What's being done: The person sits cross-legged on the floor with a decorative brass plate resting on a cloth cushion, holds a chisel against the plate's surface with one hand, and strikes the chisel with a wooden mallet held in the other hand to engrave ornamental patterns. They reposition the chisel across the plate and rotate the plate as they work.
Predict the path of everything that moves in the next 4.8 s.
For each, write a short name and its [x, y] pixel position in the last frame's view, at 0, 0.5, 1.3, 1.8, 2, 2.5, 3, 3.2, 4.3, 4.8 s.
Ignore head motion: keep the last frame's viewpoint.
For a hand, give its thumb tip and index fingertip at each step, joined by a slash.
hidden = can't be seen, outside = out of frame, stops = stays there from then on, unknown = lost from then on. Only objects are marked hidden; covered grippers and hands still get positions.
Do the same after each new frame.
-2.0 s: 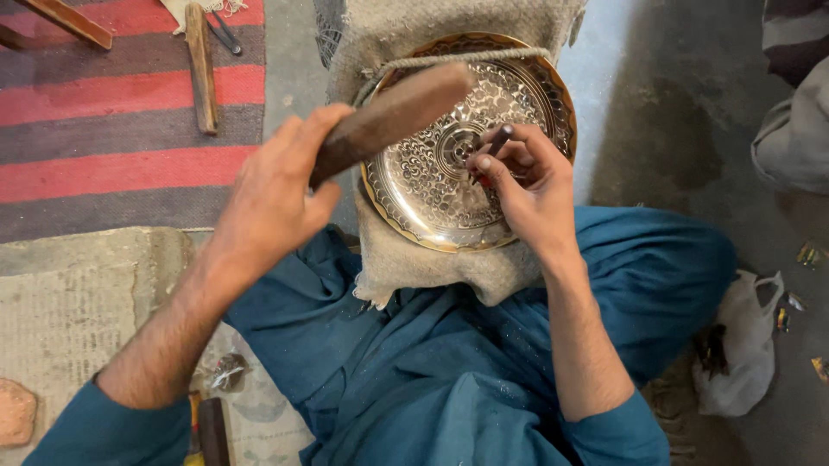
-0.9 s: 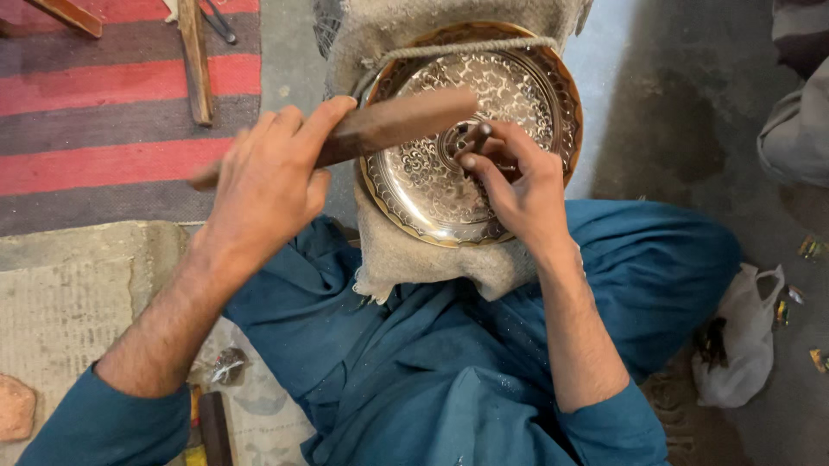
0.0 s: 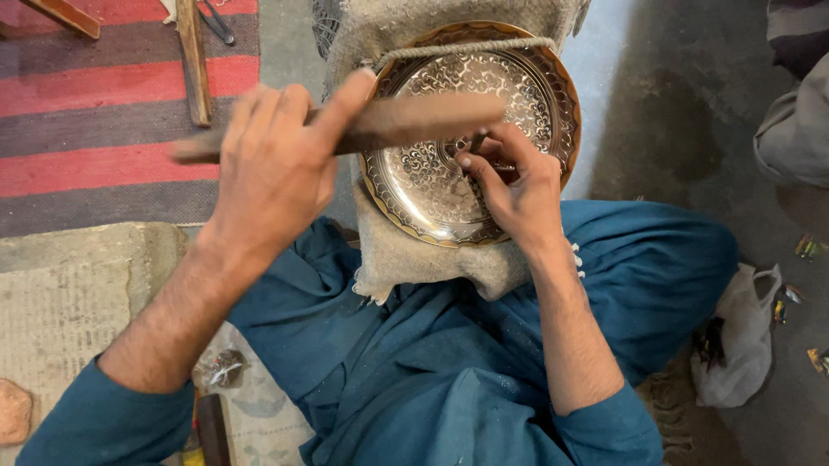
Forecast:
wooden mallet stick: [343, 128] [346, 131] [369, 109] [337, 126] [302, 204] [363, 327] [338, 293] [338, 263] [320, 214] [326, 204]
small metal chisel: [475, 144] [472, 143] [472, 141] [493, 135] [540, 137] [485, 151] [452, 154] stops
left hand: [322, 141]/[366, 74] [322, 137]/[369, 81] [335, 155]/[356, 68] [304, 170]/[318, 95] [321, 236]/[305, 200] [389, 337]/[375, 312] [369, 294]/[340, 251] [352, 269]/[333, 211] [321, 210]/[333, 139] [314, 206]/[336, 142]
right hand: [467, 158]/[476, 128] [466, 159]/[470, 130] [466, 160]/[472, 132] [485, 148]/[491, 125] [527, 145]/[538, 120] [485, 165]/[483, 140] [448, 176]/[445, 147] stops

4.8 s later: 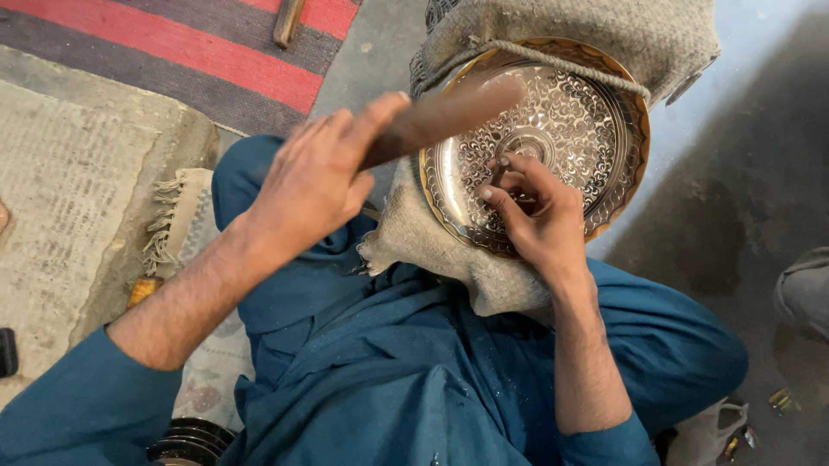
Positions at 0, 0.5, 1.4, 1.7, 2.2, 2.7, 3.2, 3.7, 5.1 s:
wooden mallet stick: [395, 137] [386, 140] [393, 142] [364, 143] [342, 203] [324, 317] [324, 317] [324, 317] [398, 102]
small metal chisel: [499, 173] [496, 175] [500, 169] [496, 171] [651, 154] [704, 188] [648, 210] [526, 154] [509, 154]
left hand: [353, 159]/[402, 108] [355, 165]/[394, 101] [361, 177]/[394, 105] [342, 143]/[401, 102] [325, 238]/[348, 192] [363, 249]/[363, 232] [430, 163]/[421, 146] [351, 298]/[344, 282] [374, 158]/[413, 73]
right hand: [485, 194]/[496, 164] [489, 194]/[497, 163] [488, 186]/[499, 156] [486, 189]/[497, 161] [630, 156]/[654, 145] [683, 191]/[719, 173] [632, 216]/[659, 189] [512, 175]/[519, 154] [495, 173]/[505, 139]

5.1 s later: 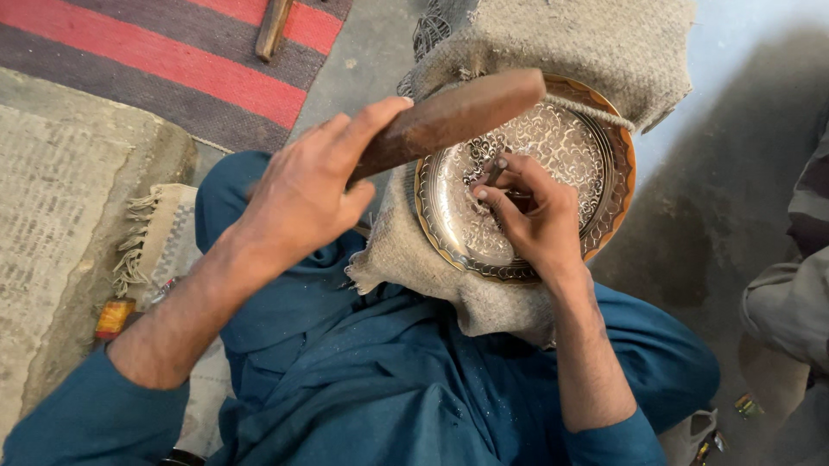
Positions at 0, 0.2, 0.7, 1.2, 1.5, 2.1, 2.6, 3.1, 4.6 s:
wooden mallet stick: [395, 140] [384, 138] [366, 148] [359, 151] [376, 142] [373, 146] [390, 137] [359, 152] [355, 180]
small metal chisel: [494, 175] [489, 175] [497, 167] [491, 173] [490, 171] [490, 173] [490, 169] [490, 171] [470, 171]
left hand: [362, 179]/[403, 100] [353, 168]/[392, 97] [338, 178]/[370, 110] [348, 161]/[390, 93] [343, 162]/[381, 96] [349, 162]/[387, 98] [341, 155]/[386, 104] [341, 154]/[386, 99] [340, 209]/[351, 137]
right hand: [481, 193]/[490, 160] [478, 192]/[487, 164] [483, 187]/[496, 159] [479, 187]/[492, 159] [477, 186]/[492, 158] [478, 187]/[492, 164] [478, 189]/[489, 163] [482, 187]/[489, 160] [465, 194]/[467, 173]

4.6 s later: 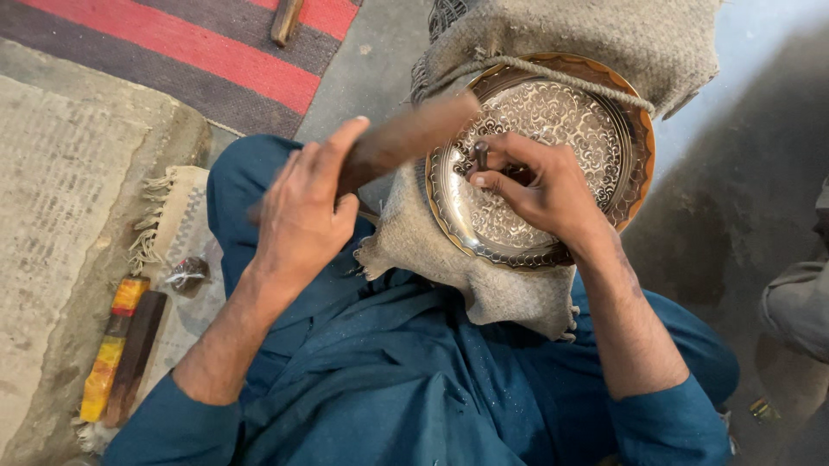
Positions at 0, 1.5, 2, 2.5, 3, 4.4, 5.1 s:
wooden mallet stick: [365, 158] [362, 150] [351, 168] [361, 157] [366, 115] [360, 196] [355, 191]
small metal chisel: [482, 158] [479, 157] [479, 157] [489, 156] [492, 162] [468, 151] [459, 153]
left hand: [351, 193]/[363, 119] [341, 192]/[365, 125] [333, 184]/[357, 117] [353, 194]/[354, 126] [349, 168]/[378, 93] [355, 237]/[343, 175] [339, 222]/[346, 151]
right hand: [477, 181]/[479, 160] [476, 180]/[479, 157] [475, 181]/[475, 150] [482, 180]/[488, 154] [483, 180]/[492, 155] [472, 175]/[461, 141] [465, 173]/[456, 151]

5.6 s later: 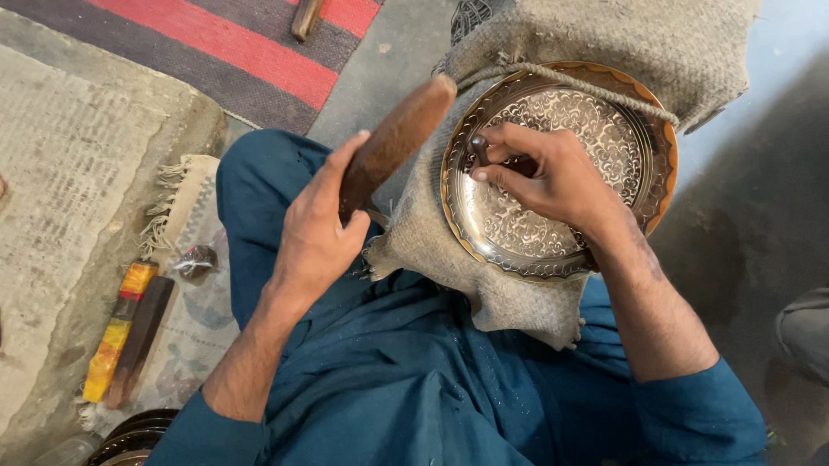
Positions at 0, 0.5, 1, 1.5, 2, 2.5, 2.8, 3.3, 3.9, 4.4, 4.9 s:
wooden mallet stick: [373, 166] [375, 164] [380, 152] [374, 165] [366, 152] [371, 167] [362, 165] [342, 210] [464, 107] [372, 185] [373, 184]
small metal chisel: [481, 153] [482, 154] [482, 152] [484, 154] [481, 153] [481, 155] [486, 146] [521, 158] [687, 195] [501, 157] [486, 156]
left hand: [358, 210]/[356, 133] [353, 198]/[366, 123] [349, 192]/[372, 125] [355, 192]/[369, 124] [357, 193]/[364, 120] [349, 184]/[367, 121] [346, 195]/[356, 127] [362, 246]/[351, 211] [487, 204]/[474, 89] [385, 227]/[374, 170] [367, 220]/[368, 152]
right hand: [480, 178]/[479, 140] [480, 175]/[480, 144] [482, 174]/[481, 150] [481, 175]/[483, 154] [481, 175]/[480, 142] [481, 176]/[485, 153] [489, 168]/[490, 150] [521, 184]/[520, 156] [661, 201]/[685, 190] [494, 177]/[497, 147] [483, 175]/[480, 144]

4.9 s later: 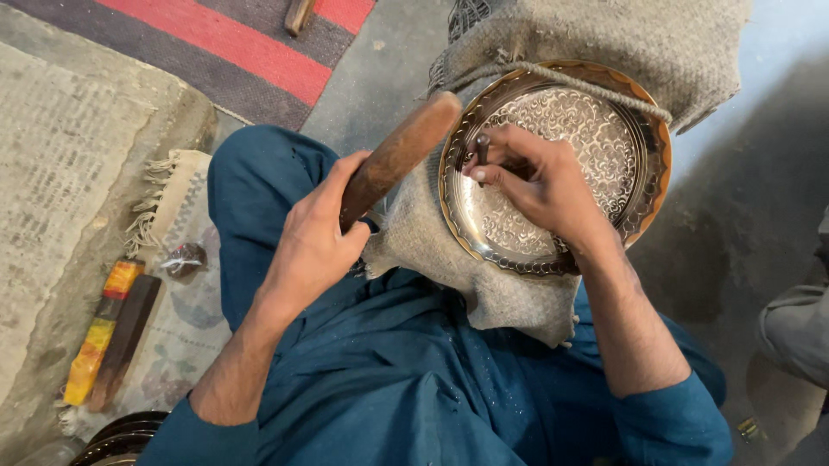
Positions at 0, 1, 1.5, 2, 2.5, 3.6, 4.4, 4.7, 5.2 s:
wooden mallet stick: [369, 181] [367, 158] [369, 146] [362, 153] [371, 141] [350, 133] [360, 188] [370, 176] [375, 164]
left hand: [362, 218]/[364, 149] [343, 203]/[358, 120] [340, 177]/[368, 102] [343, 176]/[364, 102] [343, 171]/[368, 98] [344, 175]/[359, 105] [357, 233]/[347, 170] [353, 216]/[356, 147] [351, 200]/[372, 130]

